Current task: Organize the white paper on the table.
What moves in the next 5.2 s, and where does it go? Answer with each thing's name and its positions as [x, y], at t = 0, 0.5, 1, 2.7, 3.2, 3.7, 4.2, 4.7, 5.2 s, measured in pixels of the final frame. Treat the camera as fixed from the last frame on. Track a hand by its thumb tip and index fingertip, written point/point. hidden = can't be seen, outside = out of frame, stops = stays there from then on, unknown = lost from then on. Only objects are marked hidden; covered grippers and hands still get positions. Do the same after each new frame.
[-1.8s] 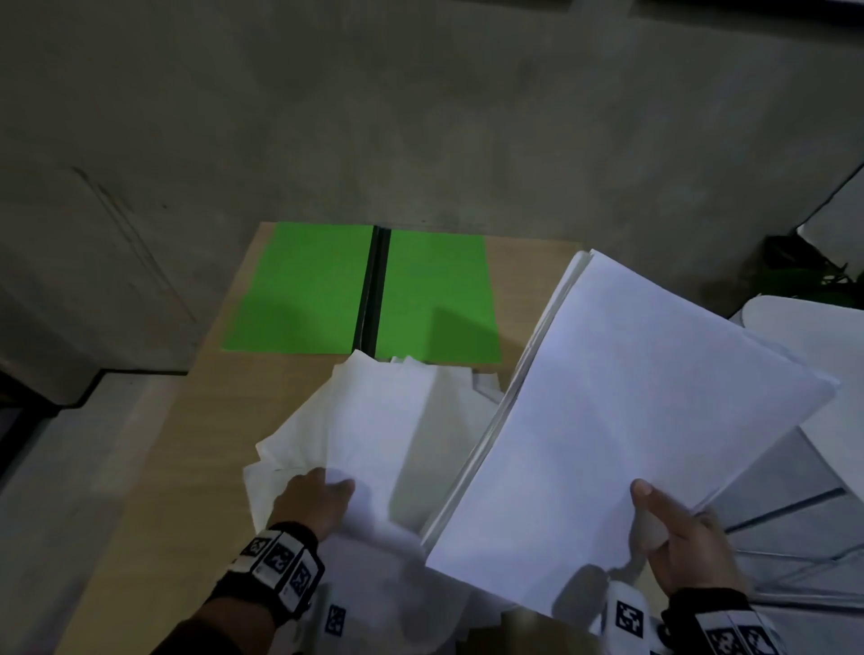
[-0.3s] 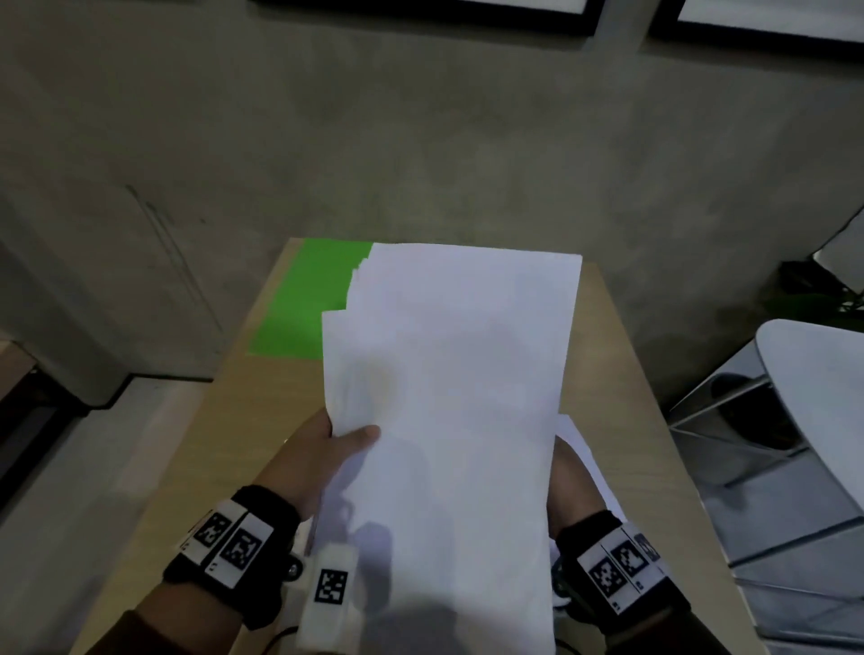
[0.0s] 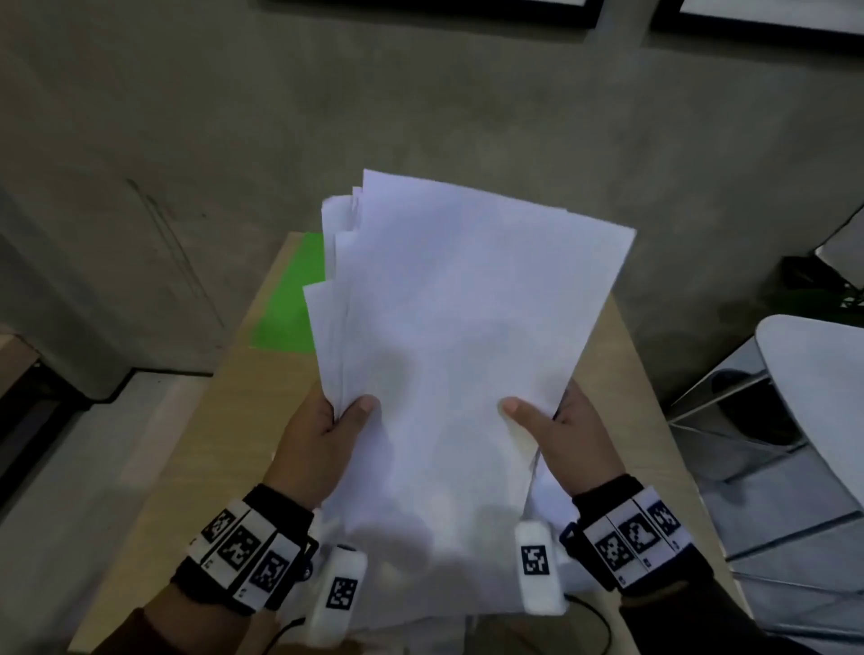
stack of white paper: [452, 392] [436, 460] [438, 459] [164, 432] [171, 419] [175, 430] [245, 431] [290, 378] [404, 383]
second bunch of loose white sheets: hidden hidden hidden [404, 474] [434, 490] [441, 479] [513, 377] [413, 430] hidden
left hand: [371, 398]/[373, 375] [376, 406]/[320, 346] [382, 428]/[360, 395] [118, 477]/[112, 477] [68, 501]/[78, 514] [122, 469]/[118, 472] [207, 448]/[207, 467] [301, 436]/[317, 440] [353, 426]/[348, 378]
right hand: [505, 397]/[512, 364] [478, 430]/[499, 390] [473, 442]/[486, 423] [426, 497]/[478, 454] [480, 450]/[485, 421] [487, 469]/[493, 445] [555, 409]/[549, 373] [457, 405]/[471, 380] [467, 393]/[471, 366]

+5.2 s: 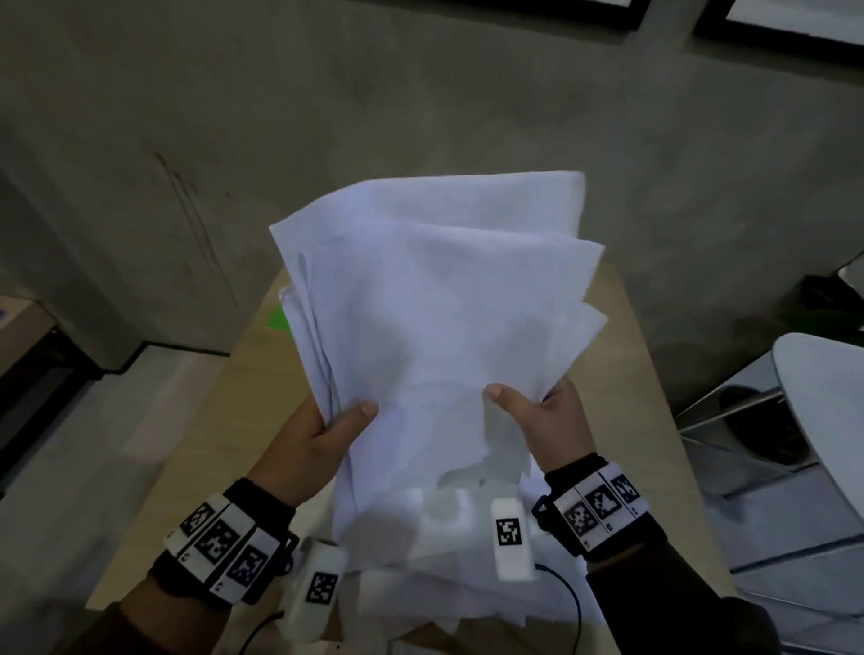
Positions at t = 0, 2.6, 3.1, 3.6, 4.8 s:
stack of white paper: [432, 371] hidden hidden [240, 415] [441, 410]
third bunch of loose white sheets: hidden [455, 515] [457, 534] [536, 360] hidden
right hand: [492, 387]/[497, 360] [501, 486]/[518, 452] [479, 468]/[463, 459] [580, 358]/[582, 344] [484, 437]/[495, 397]

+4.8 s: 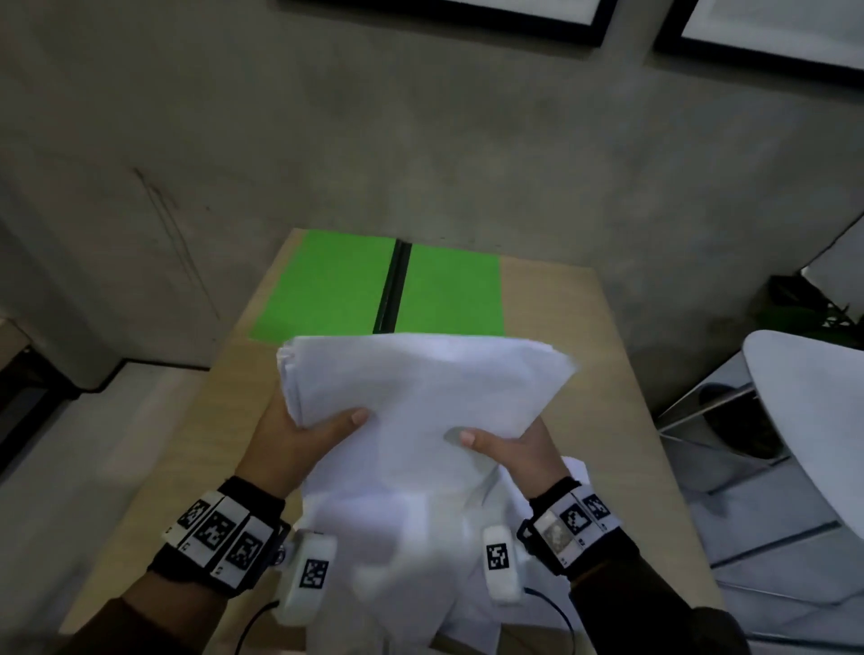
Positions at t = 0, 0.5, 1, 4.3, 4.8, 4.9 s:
stack of white paper: [419, 412] [493, 380] [694, 423] [645, 452] [649, 439] [647, 424]
fourth bunch of loose white sheets: [425, 560] [425, 560] [425, 560] [436, 463] [460, 367] [482, 414]
left hand: [365, 424]/[343, 372] [398, 407]/[400, 385] [381, 467]/[359, 433] [395, 459]/[374, 440] [380, 359]/[380, 348] [398, 396]/[407, 375]
right hand: [462, 437]/[472, 398] [528, 406]/[547, 401] [710, 447]/[716, 456] [665, 491]/[679, 487] [632, 474]/[649, 490] [604, 468]/[614, 476]

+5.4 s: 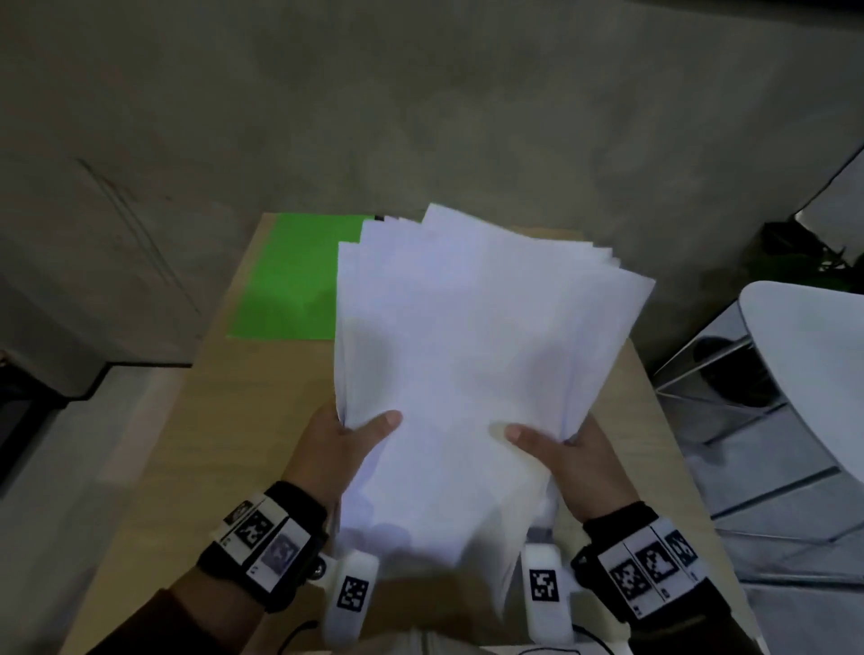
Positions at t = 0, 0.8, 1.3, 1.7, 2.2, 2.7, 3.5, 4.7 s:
stack of white paper: [459, 392] [448, 384] [447, 401] [433, 406] [442, 419] [445, 367] [434, 420] [434, 399]
left hand: [396, 412]/[390, 399] [392, 386]/[386, 361] [391, 412]/[379, 374] [394, 403]/[391, 358] [398, 412]/[392, 379] [325, 396]/[322, 382] [341, 438]/[292, 401] [378, 389]/[329, 316]
right hand: [509, 421]/[517, 389] [509, 404]/[523, 373] [498, 372]/[558, 306] [400, 404]/[405, 328] [469, 351]/[470, 348] [562, 379]/[569, 352] [525, 427]/[560, 379] [520, 412]/[504, 363]

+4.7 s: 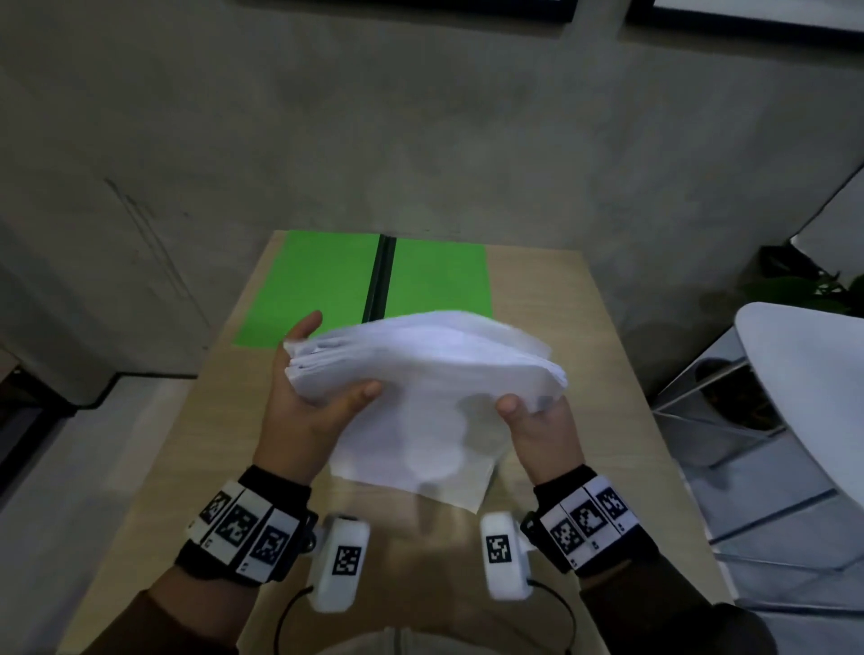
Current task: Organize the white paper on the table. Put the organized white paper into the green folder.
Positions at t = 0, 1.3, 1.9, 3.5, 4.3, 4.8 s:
stack of white paper: [425, 402] [426, 397] [427, 396] [446, 427] hidden hidden
left hand: [374, 393]/[330, 323] [363, 351]/[343, 337] [367, 338]/[317, 345] [404, 466]/[387, 416] unknown
right hand: [503, 412]/[493, 370] [470, 401]/[483, 389] [477, 403]/[489, 394] [475, 476]/[486, 455] unknown

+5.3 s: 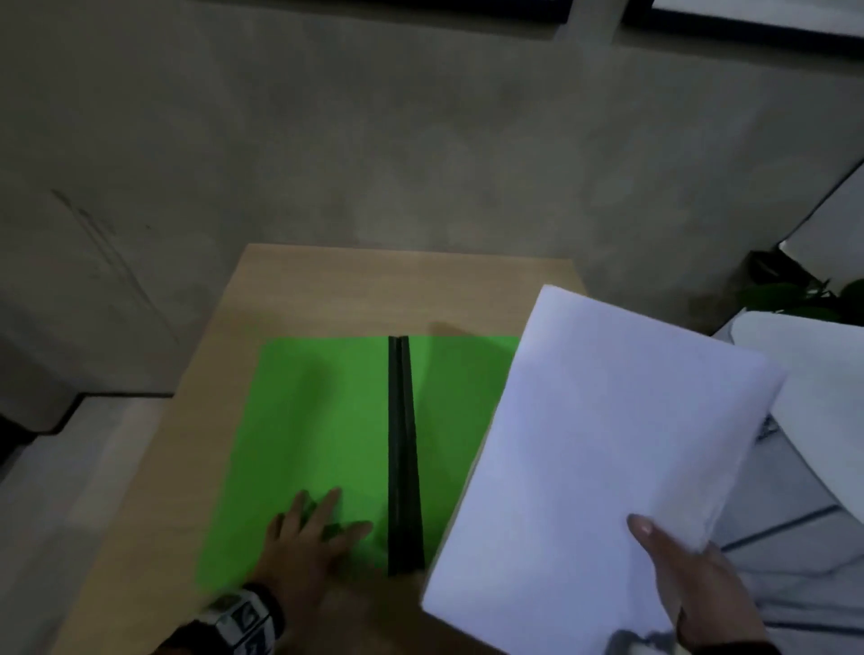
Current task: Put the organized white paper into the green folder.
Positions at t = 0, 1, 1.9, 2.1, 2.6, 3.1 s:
green folder with black spine: hidden [399, 550] [474, 531] [464, 522] [429, 405] [418, 328]

